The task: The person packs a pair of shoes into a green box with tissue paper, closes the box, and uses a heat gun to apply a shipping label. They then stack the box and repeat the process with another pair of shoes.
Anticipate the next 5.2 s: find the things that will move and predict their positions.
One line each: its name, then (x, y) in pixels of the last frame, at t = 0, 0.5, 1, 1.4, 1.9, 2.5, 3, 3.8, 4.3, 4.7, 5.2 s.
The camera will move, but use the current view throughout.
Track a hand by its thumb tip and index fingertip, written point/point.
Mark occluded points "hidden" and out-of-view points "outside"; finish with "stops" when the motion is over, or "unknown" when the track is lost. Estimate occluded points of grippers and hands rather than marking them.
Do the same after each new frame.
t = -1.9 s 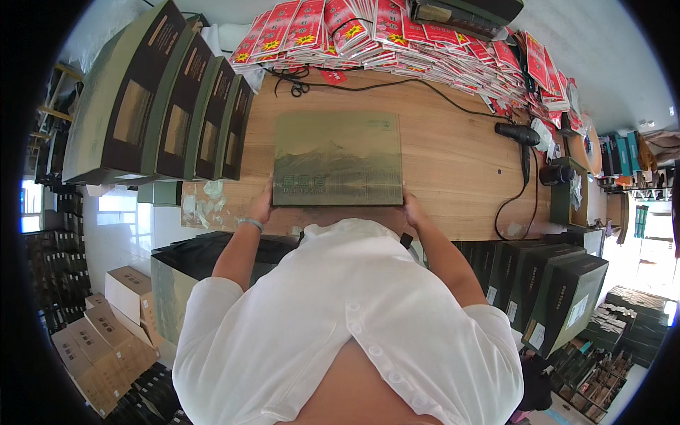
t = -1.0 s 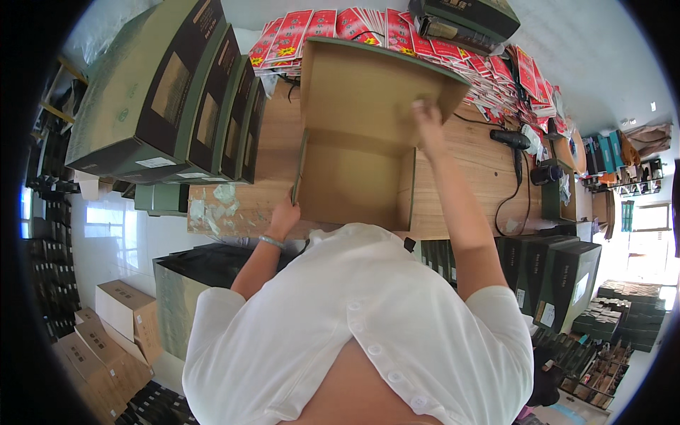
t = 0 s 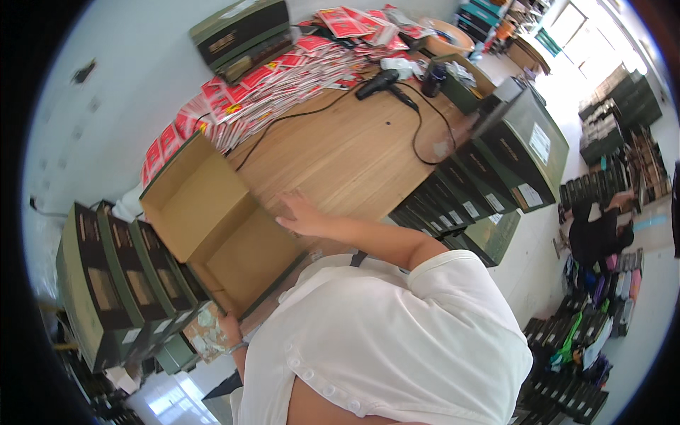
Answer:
green shoe box with shipping label: (525, 149) (525, 149) (526, 145) (520, 159) (420, 135) (328, 162) (325, 166) (344, 153) (337, 158) stops
white patterned tissue paper: hidden hidden hidden hidden hidden hidden hidden hidden (333, 149) (326, 115) (345, 57)
left hand: (229, 305)/(226, 304) (290, 218)/(270, 205) (458, 186)/(449, 173) (435, 130)/(432, 135) (346, 144)/(365, 151) (326, 225)/(339, 228) (275, 173)/(262, 177) (270, 184)/(287, 183) (314, 199)/(314, 198) (312, 197)/(310, 194) (310, 182)/(299, 179)
right hand: (280, 218)/(282, 191) (574, 201)/(570, 197) (543, 192)/(530, 189) (526, 208)/(519, 204) (438, 189)/(438, 177) (376, 140)/(370, 145) (363, 181)/(366, 179) (412, 111)/(392, 127) (351, 164)/(348, 159) (333, 79)/(329, 79) outside

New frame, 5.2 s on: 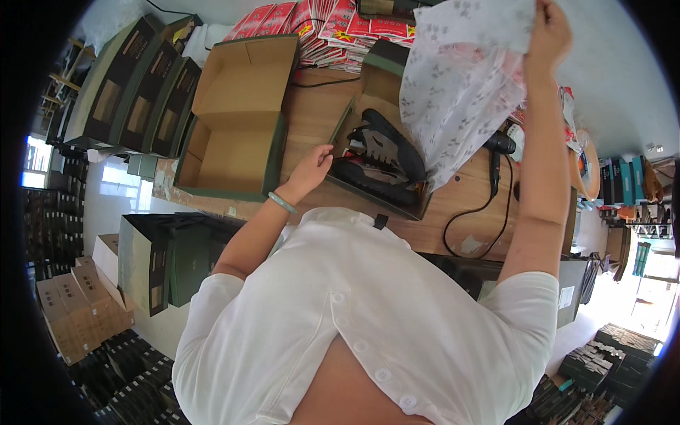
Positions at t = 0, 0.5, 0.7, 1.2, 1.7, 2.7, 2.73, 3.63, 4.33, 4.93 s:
white patterned tissue paper: (462, 85) (499, 51) (468, 62) (270, 129) (243, 126) (242, 119) (241, 119) (250, 128) (252, 127) (233, 120)
left hand: (331, 158)/(329, 146) (404, 104)/(380, 66) (367, 114)/(370, 103) (194, 162)/(200, 173) (189, 171)/(191, 183) (212, 178)/(208, 165) (212, 178)/(208, 162) (233, 202)/(237, 167) (222, 190)/(233, 162) (229, 186)/(232, 184)

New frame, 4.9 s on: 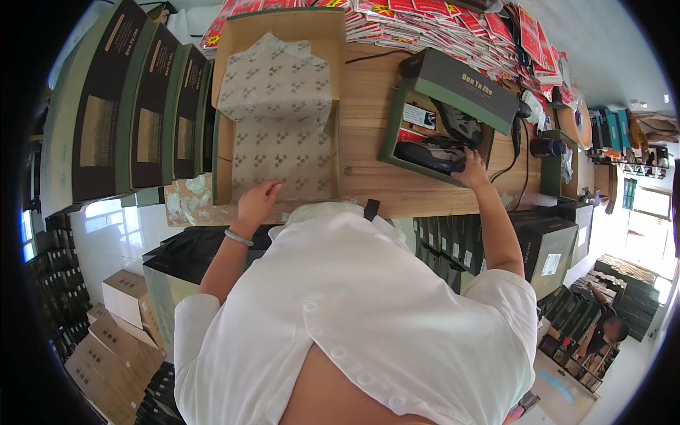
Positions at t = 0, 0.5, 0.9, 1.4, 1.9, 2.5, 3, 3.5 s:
black and grey shoe with brown tag: (430, 155) (426, 148) (460, 114) (264, 158) (276, 183) (278, 187) stops
left hand: (280, 188)/(277, 184) (271, 188)/(267, 187) (268, 188)/(266, 187) (243, 191)/(236, 189) (263, 181)/(258, 173) (263, 178)/(259, 172) (284, 170)/(276, 161) (293, 163)/(291, 147)
right hand: (453, 173)/(465, 148) (434, 160)/(439, 138) (473, 124)/(467, 109) (264, 168)/(273, 131) (276, 195)/(269, 174) (327, 127)/(328, 121) (305, 143)/(291, 135) (324, 129)/(313, 120)

